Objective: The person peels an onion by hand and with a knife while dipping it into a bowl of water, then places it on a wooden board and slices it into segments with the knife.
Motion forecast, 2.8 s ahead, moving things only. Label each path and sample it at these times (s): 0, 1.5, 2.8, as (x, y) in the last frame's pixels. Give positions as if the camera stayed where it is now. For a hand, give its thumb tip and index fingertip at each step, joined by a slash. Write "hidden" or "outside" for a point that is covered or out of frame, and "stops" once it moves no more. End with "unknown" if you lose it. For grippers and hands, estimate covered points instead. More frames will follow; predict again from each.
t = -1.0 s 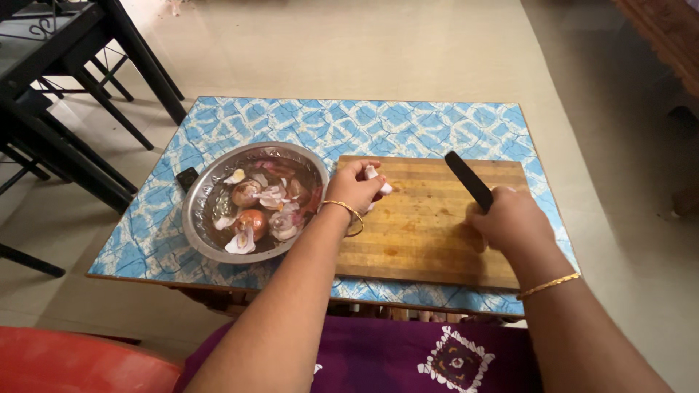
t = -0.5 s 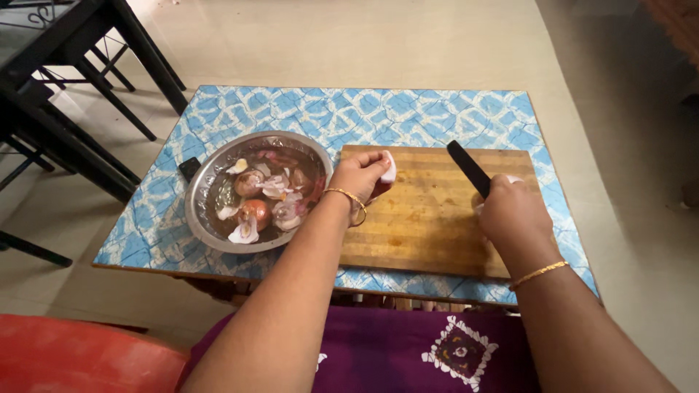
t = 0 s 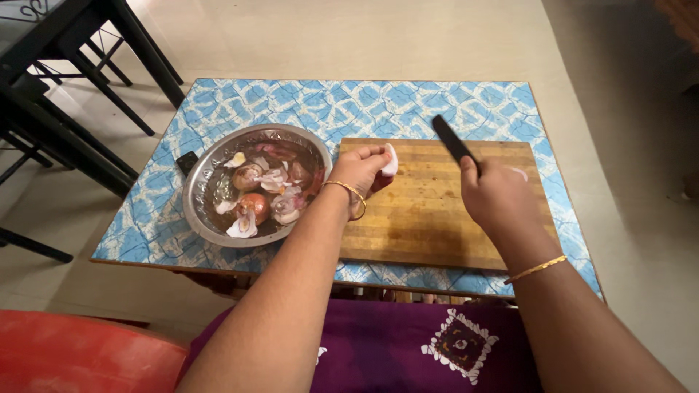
black kitchen knife: (461, 152) (410, 157) (431, 169)
peeled onion wedge: (389, 160) (413, 162) (367, 177)
left hand: (388, 152)/(393, 152) (410, 168)/(411, 166) (301, 141)/(298, 144)
right hand: (466, 162)/(476, 179) (400, 178)/(420, 183) (431, 155)/(436, 188)

